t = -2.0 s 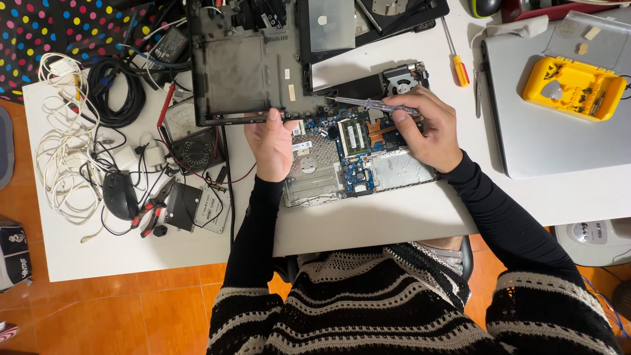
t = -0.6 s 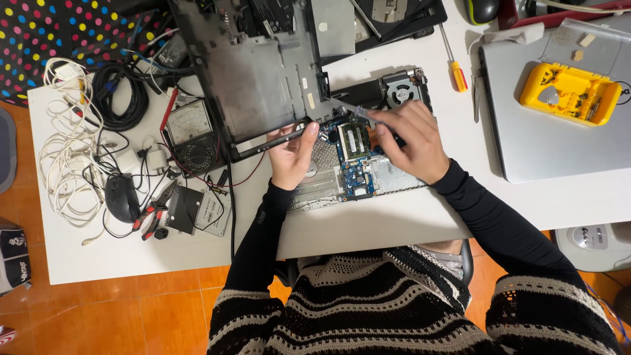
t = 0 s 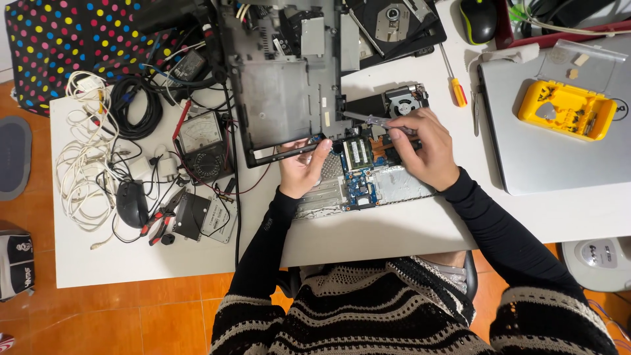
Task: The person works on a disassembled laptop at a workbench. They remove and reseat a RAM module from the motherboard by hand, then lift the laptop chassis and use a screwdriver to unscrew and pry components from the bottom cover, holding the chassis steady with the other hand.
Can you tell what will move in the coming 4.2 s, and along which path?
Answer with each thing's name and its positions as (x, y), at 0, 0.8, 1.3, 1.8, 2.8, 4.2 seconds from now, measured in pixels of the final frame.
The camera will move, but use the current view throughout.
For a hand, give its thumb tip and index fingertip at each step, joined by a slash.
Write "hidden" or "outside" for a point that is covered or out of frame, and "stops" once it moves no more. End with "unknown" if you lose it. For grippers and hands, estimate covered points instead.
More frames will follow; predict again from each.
black laptop bottom cover with silver interior: (284, 57) (308, 62) (318, 61) (315, 53) (331, 50) (364, 116)
clear-handled screwdriver: (377, 121) (384, 117) (394, 105) (399, 105) (388, 107) hidden
left hand: (327, 146)/(322, 142) (332, 150)/(330, 150) (334, 156)/(334, 156) (327, 151)/(319, 139) (326, 157)/(316, 144) (256, 121)/(293, 119)
right hand: (392, 131)/(396, 123) (404, 126)/(404, 121) (411, 123)/(410, 119) (418, 112)/(415, 108) (397, 117)/(387, 101) (469, 79)/(456, 80)

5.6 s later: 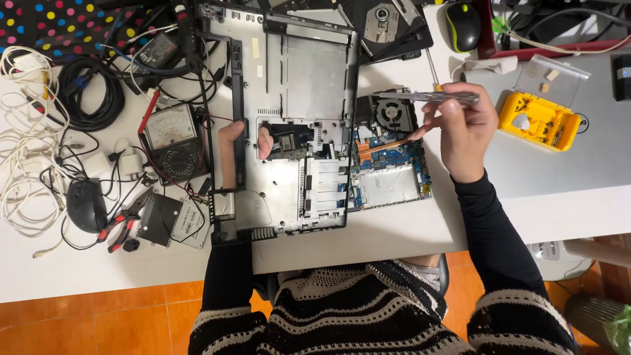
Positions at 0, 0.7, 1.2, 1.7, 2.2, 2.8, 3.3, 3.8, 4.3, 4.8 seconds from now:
black laptop bottom cover with silver interior: (286, 126) (288, 137) (291, 142) (293, 135) (295, 136) (292, 135) (287, 133) (283, 127) (281, 130) (281, 132)
clear-handled screwdriver: (428, 97) (403, 111) (416, 94) (422, 89) (424, 89) (414, 98) (393, 111) (378, 131) (383, 118) (387, 115)
left hand: (245, 124)/(261, 154) (253, 134)/(265, 160) (253, 137)/(266, 166) (259, 133)/(273, 162) (250, 127)/(274, 140) (247, 128)/(274, 127) (241, 129)/(269, 125) (239, 133)/(265, 125) (243, 132)/(272, 129) (235, 132)/(265, 131)
right hand: (448, 102)/(445, 88) (415, 113)/(411, 102) (426, 102)/(426, 90) (433, 100)/(434, 85) (436, 100)/(436, 87) (419, 110)/(422, 96) (404, 124)/(408, 112) (383, 140)/(389, 129) (392, 129)/(398, 119) (392, 132)/(399, 121)

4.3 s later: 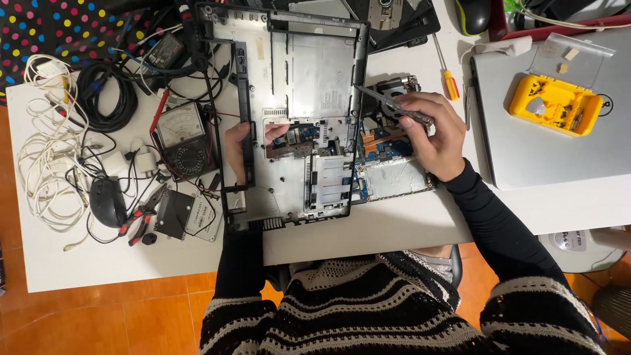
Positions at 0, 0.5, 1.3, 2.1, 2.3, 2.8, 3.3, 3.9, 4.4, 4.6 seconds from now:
black laptop bottom cover with silver interior: (289, 120) (290, 123) (295, 125) (284, 118) (279, 116) (273, 110) (263, 103) (251, 100) (243, 96) (238, 97)
clear-handled screwdriver: (392, 105) (397, 102) (410, 89) (390, 114) (385, 117) (380, 125) (375, 126) (362, 138) (360, 144) (359, 144)
left hand: (251, 125)/(280, 120) (244, 124)/(273, 123) (252, 125)/(286, 126) (243, 122)/(273, 124) (236, 124)/(267, 115) (229, 123)/(261, 112) (214, 122)/(233, 111) (204, 122)/(225, 113) (198, 124)/(219, 113) (195, 125)/(215, 114)
right hand: (402, 116)/(408, 105) (402, 119)/(409, 107) (416, 108)/(426, 98) (396, 127)/(404, 116) (391, 133)/(396, 120) (386, 136)/(392, 124) (381, 141)/(384, 128) (391, 148)/(370, 148) stops

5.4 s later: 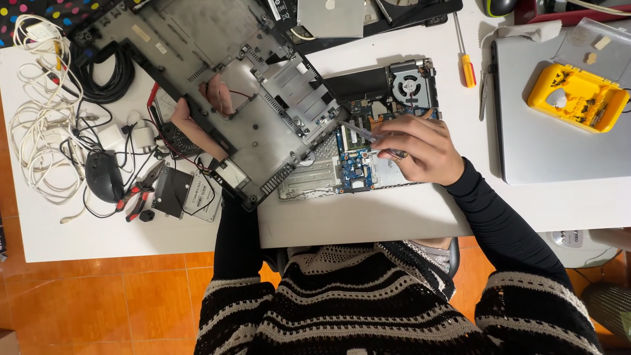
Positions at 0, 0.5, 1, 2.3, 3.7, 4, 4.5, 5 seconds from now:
black laptop bottom cover with silver interior: (225, 65) (224, 66) (227, 66) (225, 62) (229, 65) (244, 73) (265, 82) (238, 69)
clear-handled screwdriver: (371, 137) (370, 136) (371, 134) (386, 133) (383, 126) (369, 132) (361, 129) (360, 134)
left hand: (181, 102)/(202, 80) (181, 102)/(202, 84) (183, 100)/(206, 83) (192, 91)/(211, 102) (190, 104)/(211, 77) (210, 116)/(225, 82) (230, 121)/(255, 97) (202, 116)/(220, 78)
right hand: (379, 154)/(380, 144) (377, 158)/(380, 142) (377, 153)/(382, 138) (392, 146)/(399, 129) (392, 144)/(398, 127) (376, 149)/(380, 131) (370, 148)/(370, 131) (368, 147)/(367, 135)

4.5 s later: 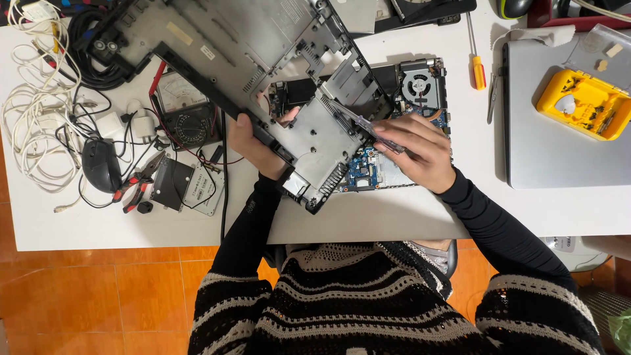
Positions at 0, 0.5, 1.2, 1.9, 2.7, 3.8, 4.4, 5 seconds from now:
black laptop bottom cover with silver interior: (274, 75) (246, 60) (263, 63) (266, 66) (304, 77) (324, 96) (334, 106) (335, 109)
clear-handled screwdriver: (369, 127) (367, 132) (402, 97) (404, 96) (418, 107) (416, 113) (429, 92) (414, 103)
left hand: (237, 113)/(262, 90) (209, 107)/(228, 69) (214, 94)/(231, 68) (222, 95)/(235, 65) (244, 93)/(288, 86) (264, 96)/(300, 101) (279, 100)/(310, 104) (281, 102)/(310, 105)
right hand: (377, 147)/(378, 130) (375, 146)/(375, 134) (407, 115)/(415, 94) (409, 106)/(418, 89) (444, 112)/(439, 98) (448, 114)/(436, 104) (454, 107)/(451, 88) (431, 115)/(434, 101)

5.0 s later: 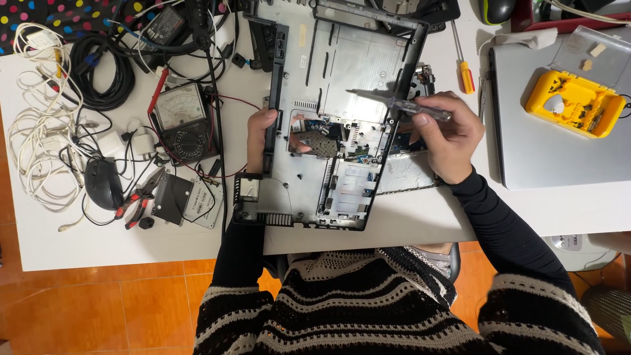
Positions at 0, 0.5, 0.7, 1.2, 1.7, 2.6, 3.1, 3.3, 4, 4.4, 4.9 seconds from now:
black laptop bottom cover with silver interior: (325, 114) (320, 112) (322, 109) (322, 112) (326, 116) (336, 121) (342, 126) (342, 127) (341, 125) (338, 125) (335, 125)
clear-handled screwdriver: (400, 105) (455, 68) (453, 64) (449, 67) (451, 71) (360, 131) (365, 125) (369, 122) (373, 125) (376, 122) (378, 120)
left hand: (272, 110)/(301, 111) (266, 107)/(297, 111) (266, 107)/(299, 110) (267, 108)/(301, 111) (273, 109)/(303, 108) (289, 111)/(316, 111) (295, 117)/(319, 120) (296, 118)/(322, 119) (295, 117)/(318, 119) stops
right hand: (417, 115)/(420, 102) (461, 91)/(471, 80) (453, 90)/(464, 79) (447, 90)/(459, 80) (453, 94)/(461, 86) (370, 155)/(374, 139) (374, 141)/(379, 123) (378, 136)/(385, 120) (380, 135)/(387, 120) (387, 134)/(393, 118) (388, 134)/(395, 119)

